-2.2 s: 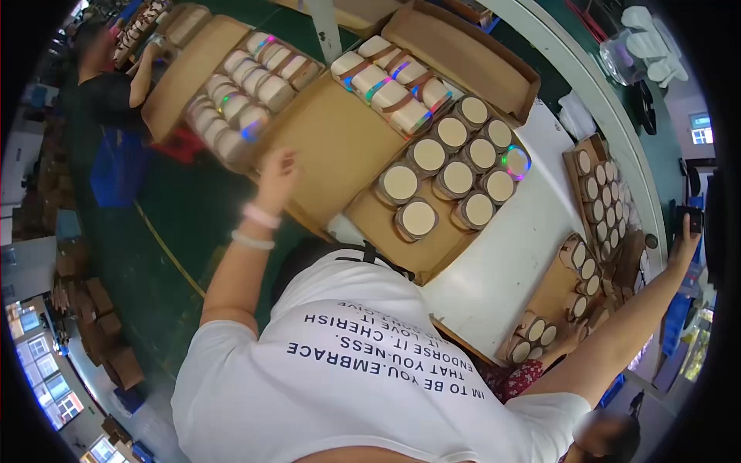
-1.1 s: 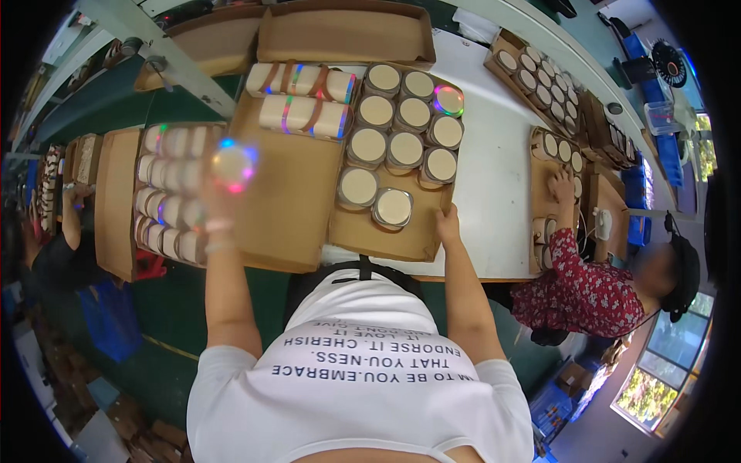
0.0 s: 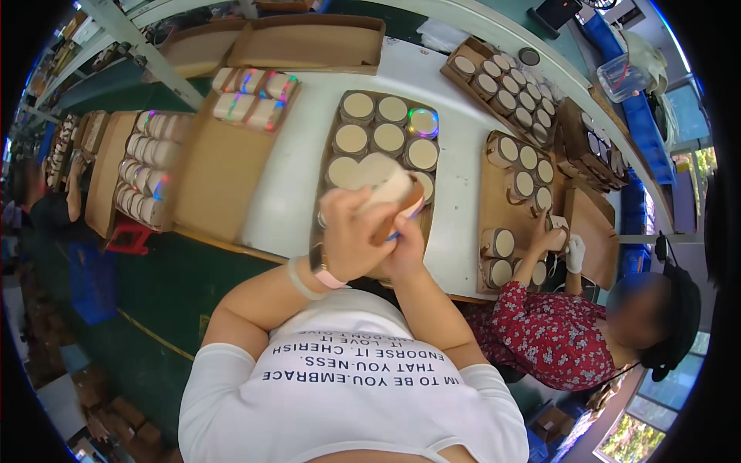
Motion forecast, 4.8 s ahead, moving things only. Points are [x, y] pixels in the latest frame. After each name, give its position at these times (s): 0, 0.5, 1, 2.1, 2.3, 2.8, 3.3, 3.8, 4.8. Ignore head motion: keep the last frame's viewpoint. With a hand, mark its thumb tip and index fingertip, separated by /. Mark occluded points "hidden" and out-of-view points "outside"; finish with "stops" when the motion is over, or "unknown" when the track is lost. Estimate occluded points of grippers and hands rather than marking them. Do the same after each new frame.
cream speaker with brown strap and light ring: [389, 192] [601, 263] [606, 318] [417, 221] [413, 216] [394, 204] stops
cream speaker with brown strap and light ring: [226, 106] [226, 106] [226, 106] [215, 170] [215, 185] [264, 201] [368, 195] [620, 301] [336, 241]
cream speaker with brown strap and light ring: [244, 109] [244, 109] [244, 109] [244, 109] [244, 109] [244, 109] [244, 109] [251, 108] [208, 184]
left hand: [382, 228]/[382, 196] [285, 232]/[272, 192] [249, 158]/[223, 142] [192, 181]/[213, 163] [194, 195]/[216, 175] [277, 228]/[261, 199] [313, 220]/[309, 175] [276, 133]/[253, 106] [207, 200]/[233, 181]
right hand: [405, 216]/[396, 178] [529, 276]/[557, 218] [557, 353]/[591, 304] [413, 232]/[409, 209] [405, 237]/[403, 219] [340, 230]/[342, 193] [382, 209]/[383, 176] [571, 284]/[607, 255] [340, 257]/[322, 227]

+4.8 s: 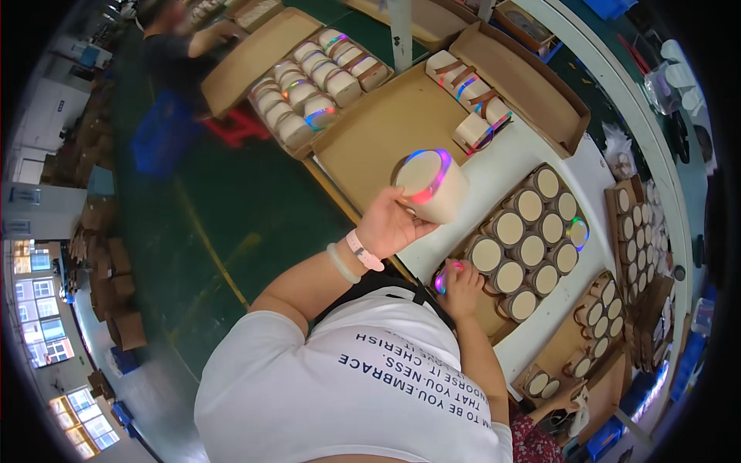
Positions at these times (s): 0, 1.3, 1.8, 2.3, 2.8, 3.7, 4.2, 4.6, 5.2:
cream speaker with brown strap and light ring: [431, 185] outside [594, 397] [482, 300] [469, 307] [500, 351] stops
cream speaker with brown strap and light ring: [475, 131] [479, 131] [476, 149] [484, 186] [475, 219] [600, 437] [518, 320] [501, 343] [513, 364]
shallow cardboard tray: [515, 255] [515, 255] [515, 255] [515, 255] [515, 255] [515, 255] [515, 255] [520, 271] [531, 291]
left hand: [401, 186]/[431, 183] [464, 159]/[473, 127] [451, 129]/[467, 137] [436, 167]/[470, 179] [442, 208]/[457, 203] [442, 215]/[462, 190] [461, 226]/[459, 199] [480, 256]/[480, 234] [416, 208]/[416, 184]
right hand: [445, 293]/[452, 261] [579, 424]/[600, 425] [588, 414]/[597, 397] [467, 311]/[484, 286] [455, 322]/[471, 290] outside/[608, 436] [500, 328]/[530, 322] [481, 354]/[499, 328] [490, 375]/[519, 350]

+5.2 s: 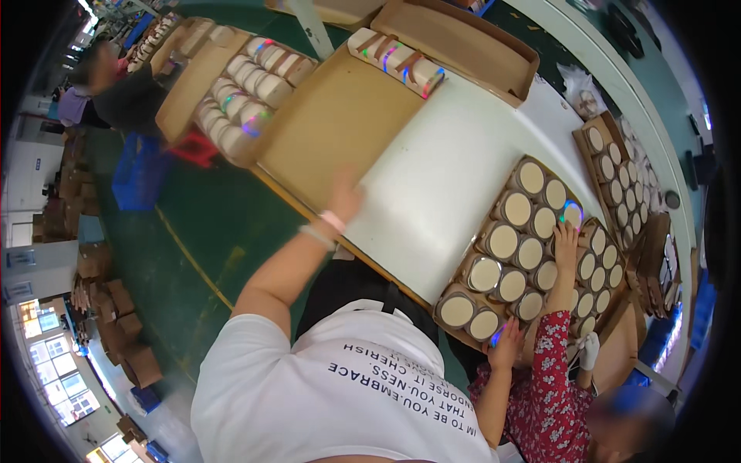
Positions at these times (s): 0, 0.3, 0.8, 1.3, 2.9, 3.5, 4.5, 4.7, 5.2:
cream speaker with brown strap and light ring: [362, 43] [362, 43] [362, 43] [445, 90] outside [365, 206] [361, 218] stops
cream speaker with brown strap and light ring: [381, 53] [381, 53] [381, 53] [381, 53] [458, 97] [318, 171] [435, 252] [533, 423] outside
cream speaker with brown strap and light ring: [402, 64] [402, 64] [402, 64] [402, 64] [402, 64] [402, 64] [402, 64] [402, 64] [479, 124]
shallow cardboard tray: [338, 130] [354, 136] [395, 152] [440, 208] [435, 179] stops
left hand: [367, 190]/[362, 166] [284, 137]/[275, 118] [320, 171]/[330, 160] [447, 130]/[442, 95] [453, 91]/[456, 90] [293, 168]/[319, 164] [398, 252]/[432, 218] [450, 161]/[449, 121] [480, 126]/[479, 108]
right hand: [486, 349]/[512, 319] [491, 330]/[511, 307] [426, 210]/[444, 192] [455, 272]/[475, 261] outside [364, 218]/[381, 191] [445, 274]/[471, 261] [511, 430]/[533, 376] outside

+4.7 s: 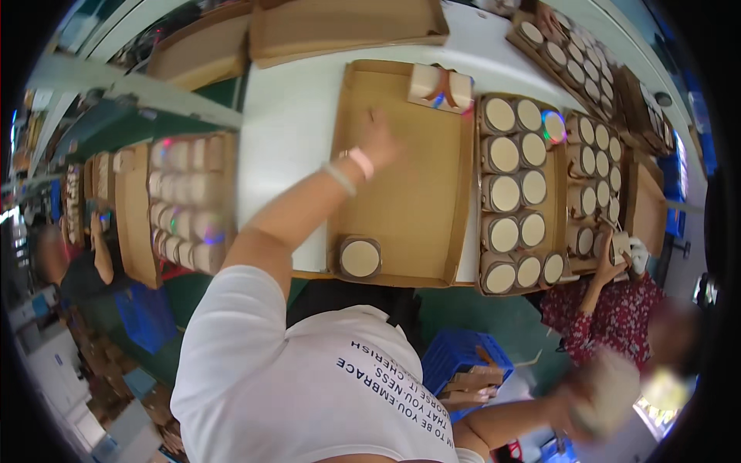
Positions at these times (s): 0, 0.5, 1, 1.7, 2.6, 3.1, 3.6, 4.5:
cream speaker with brown strap and light ring: [602, 394] [569, 403] [432, 253] hidden [408, 256] stops
cream speaker with brown strap and light ring: [427, 84] [411, 87] [334, 205] [349, 269] outside [445, 291] [436, 247] hidden
cream speaker with brown strap and light ring: [457, 91] [457, 91] [457, 91] [457, 91] [457, 91] [460, 102] [478, 167] [570, 222]
left hand: [406, 145]/[380, 105] [413, 91]/[400, 71] [322, 210]/[325, 186] [367, 287]/[332, 263] [450, 134]/[429, 100] [447, 101]/[439, 88] [434, 161]/[468, 160] [533, 246]/[534, 178]
right hand: [590, 384]/[591, 332] [570, 409]/[582, 403] [428, 255]/[449, 225] [407, 262]/[398, 226] [561, 408]/[581, 392] [434, 309]/[467, 279] [429, 264]/[448, 233] [431, 274]/[430, 234]

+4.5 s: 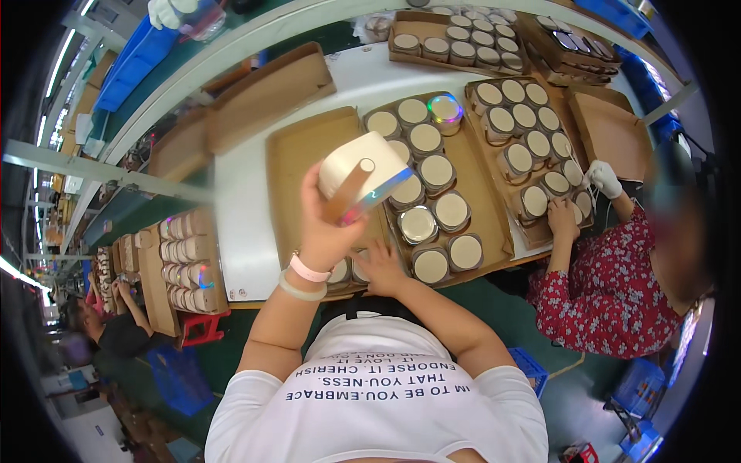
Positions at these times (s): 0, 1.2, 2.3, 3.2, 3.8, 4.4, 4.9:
cream speaker with brown strap and light ring: [362, 176] [290, 319] [331, 222] [282, 258] stops
shallow cardboard tray: [191, 262] [191, 262] [191, 262] [202, 260] [218, 261] [208, 270] [214, 265]
left hand: [366, 216]/[326, 160] [272, 312]/[258, 303] [224, 333]/[229, 333] [187, 303]/[195, 301] [203, 316]/[206, 311] [194, 315]/[183, 305] [210, 326]/[208, 309]
right hand: [370, 286]/[351, 248] [296, 270]/[308, 257] [346, 231]/[332, 203] [245, 260]/[250, 249] [265, 249]/[268, 239] [241, 290]/[234, 268] [228, 325]/[224, 310]

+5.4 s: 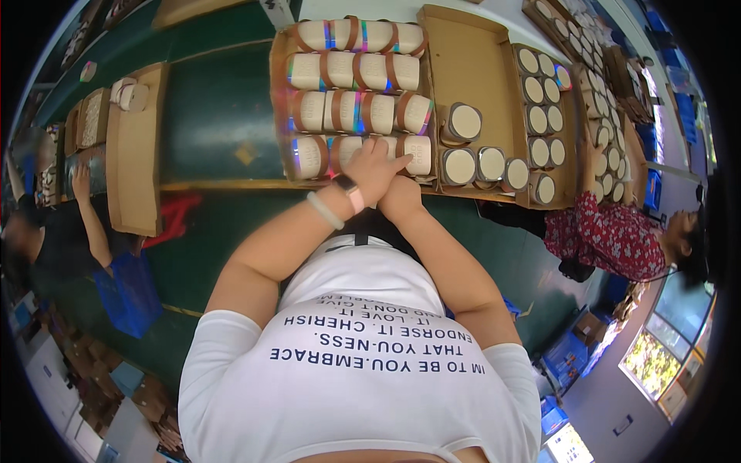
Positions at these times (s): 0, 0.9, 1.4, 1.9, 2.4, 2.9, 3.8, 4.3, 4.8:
cream speaker with brown strap and light ring: [308, 156] [308, 156] [308, 156] [308, 156] [308, 156] [308, 156] [315, 178] [438, 158] [634, 341]
left hand: [391, 170]/[408, 160] [401, 159]/[403, 156] [409, 173]/[401, 166] [412, 183]/[401, 172] [408, 184]/[406, 176] [385, 192]/[394, 178] [298, 176]/[308, 147] [423, 192]/[408, 166] [303, 111]/[285, 95]
right hand: [381, 190]/[381, 190] [375, 177]/[372, 169] [377, 187]/[375, 180] [377, 192]/[374, 185] [390, 213]/[380, 205] [437, 190]/[425, 178] [463, 197]/[456, 174] [448, 185]/[453, 119] [643, 311]/[651, 309]

